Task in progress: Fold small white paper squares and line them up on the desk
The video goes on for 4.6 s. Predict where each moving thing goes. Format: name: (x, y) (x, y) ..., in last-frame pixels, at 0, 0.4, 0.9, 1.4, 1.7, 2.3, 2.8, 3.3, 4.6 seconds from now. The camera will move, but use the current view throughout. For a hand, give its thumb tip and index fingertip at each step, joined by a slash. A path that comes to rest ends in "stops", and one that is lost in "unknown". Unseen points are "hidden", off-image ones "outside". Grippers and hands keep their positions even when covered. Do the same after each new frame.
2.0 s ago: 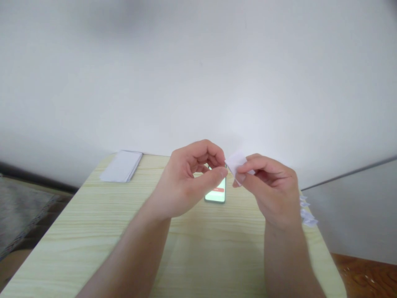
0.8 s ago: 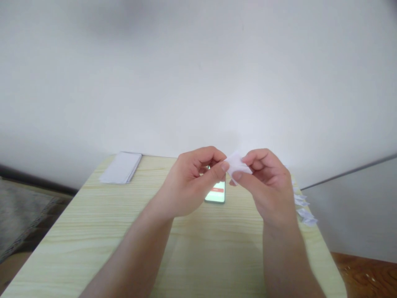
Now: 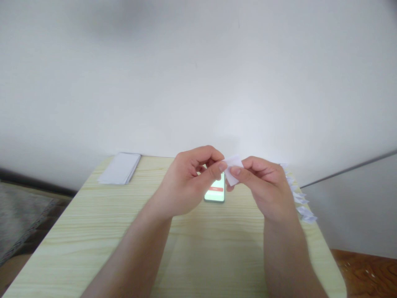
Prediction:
folded white paper: (234, 167) (236, 161) (234, 162) (233, 161) (231, 157) (234, 163) (235, 158) (234, 157) (230, 167)
left hand: (230, 167)/(228, 174) (229, 163)/(227, 167) (228, 163)/(225, 167) (230, 164)/(226, 162) (223, 158)/(222, 156) (229, 168)/(230, 163) (230, 168)/(225, 162) (226, 165)/(224, 159) (228, 161)/(228, 166)
right hand: (234, 167)/(233, 179) (235, 163)/(235, 167) (233, 165)/(228, 167) (236, 164)/(230, 162) (243, 160)/(248, 144) (237, 169)/(238, 164) (237, 164)/(242, 164) (238, 164)/(242, 163) (234, 164)/(231, 158)

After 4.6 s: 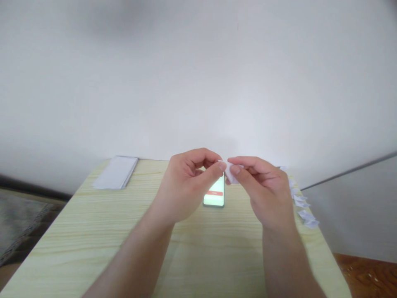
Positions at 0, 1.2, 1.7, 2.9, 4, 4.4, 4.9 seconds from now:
folded white paper: (230, 171) (230, 172) (232, 166) (238, 171) (230, 161) (228, 162) (223, 159)
left hand: (228, 165)/(227, 171) (223, 162)/(226, 169) (226, 159)/(225, 168) (226, 172)/(225, 178) (219, 162)/(219, 168) (220, 160)/(219, 165) (221, 154)/(219, 163)
right hand: (234, 169)/(230, 162) (237, 167)/(231, 162) (230, 173)/(231, 160) (229, 177)/(234, 157) (233, 171)/(230, 164) (237, 167)/(239, 165) (235, 165)/(234, 166)

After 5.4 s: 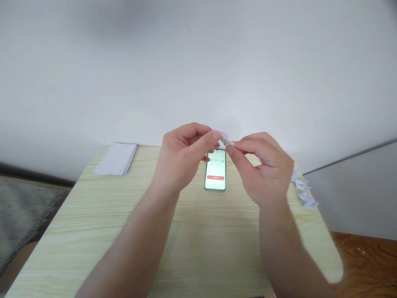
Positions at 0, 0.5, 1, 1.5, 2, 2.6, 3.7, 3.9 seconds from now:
folded white paper: (224, 139) (222, 140) (222, 142) (226, 146) (227, 150) (223, 157) (227, 150) (227, 150)
left hand: (222, 134)/(219, 139) (223, 134)/(216, 138) (223, 140)/(219, 135) (224, 146)/(223, 139) (222, 147)/(219, 145) (222, 147)/(219, 150) (230, 152)/(228, 160) (230, 153)/(224, 160)
right hand: (234, 146)/(230, 149) (234, 148)/(228, 148) (231, 154)/(232, 138) (230, 158)/(229, 141) (229, 161)/(232, 146) (230, 153)/(227, 148) (236, 146)/(235, 152) (235, 146)/(235, 153)

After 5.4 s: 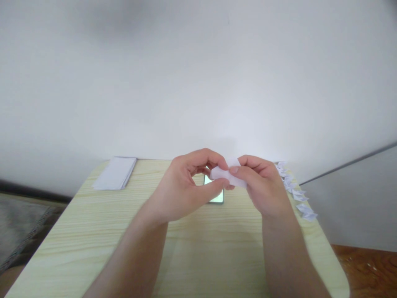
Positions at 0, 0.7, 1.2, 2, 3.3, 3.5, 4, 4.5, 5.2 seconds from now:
folded white paper: (228, 174) (230, 175) (229, 174) (224, 168) (225, 159) (225, 160) (224, 160) (225, 169) (224, 167)
left hand: (229, 182)/(229, 173) (229, 185)/(233, 171) (230, 180)/(230, 176) (223, 166)/(214, 166) (218, 162)/(221, 157) (220, 161)/(221, 158) (219, 161)/(218, 158) (216, 163)/(221, 162) (211, 161)/(218, 161)
right hand: (230, 169)/(231, 173) (230, 169)/(230, 175) (229, 169)/(231, 176) (227, 169)/(231, 167) (232, 173)/(230, 157) (232, 165)/(231, 160) (233, 163)/(237, 164) (237, 165)/(234, 161) (240, 167)/(233, 164)

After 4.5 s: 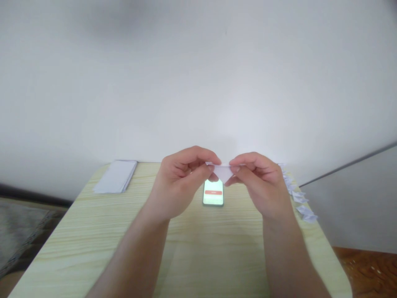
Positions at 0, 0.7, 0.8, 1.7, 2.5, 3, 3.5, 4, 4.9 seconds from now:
folded white paper: (223, 172) (222, 170) (223, 169) (226, 167) (225, 169) (224, 170) (222, 168) (222, 163) (221, 159)
left hand: (214, 166)/(219, 165) (210, 165)/(216, 165) (210, 165)/(216, 167) (227, 169)/(227, 171) (222, 169)/(221, 171) (218, 166)/(218, 172) (216, 160)/(212, 171) (213, 157)/(213, 160) (221, 165)/(221, 170)

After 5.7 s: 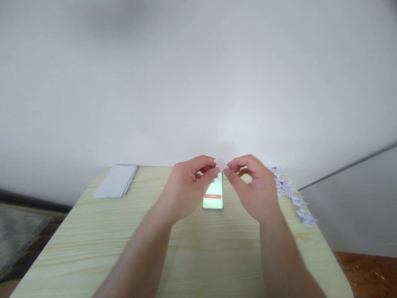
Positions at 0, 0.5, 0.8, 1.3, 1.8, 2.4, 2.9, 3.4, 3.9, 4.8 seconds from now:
folded white paper: (221, 165) (222, 165) (225, 164) (220, 162) (227, 163) (226, 164) (224, 170) (224, 174) (226, 171) (223, 174)
left hand: (220, 169)/(221, 172) (220, 168)/(223, 168) (220, 166)/(222, 163) (212, 160)/(216, 154) (220, 166)/(221, 158) (217, 169)/(217, 159) (221, 172)/(221, 172) (221, 174)/(224, 178) (222, 176)/(222, 175) (212, 174)/(220, 173)
right hand: (230, 170)/(229, 168) (229, 171)/(228, 171) (226, 172)/(223, 170) (217, 195)/(212, 167) (229, 171)/(218, 167) (231, 169)/(221, 170) (226, 174)/(221, 173) (227, 173)/(224, 179) (227, 170)/(229, 172) (227, 179)/(227, 176)

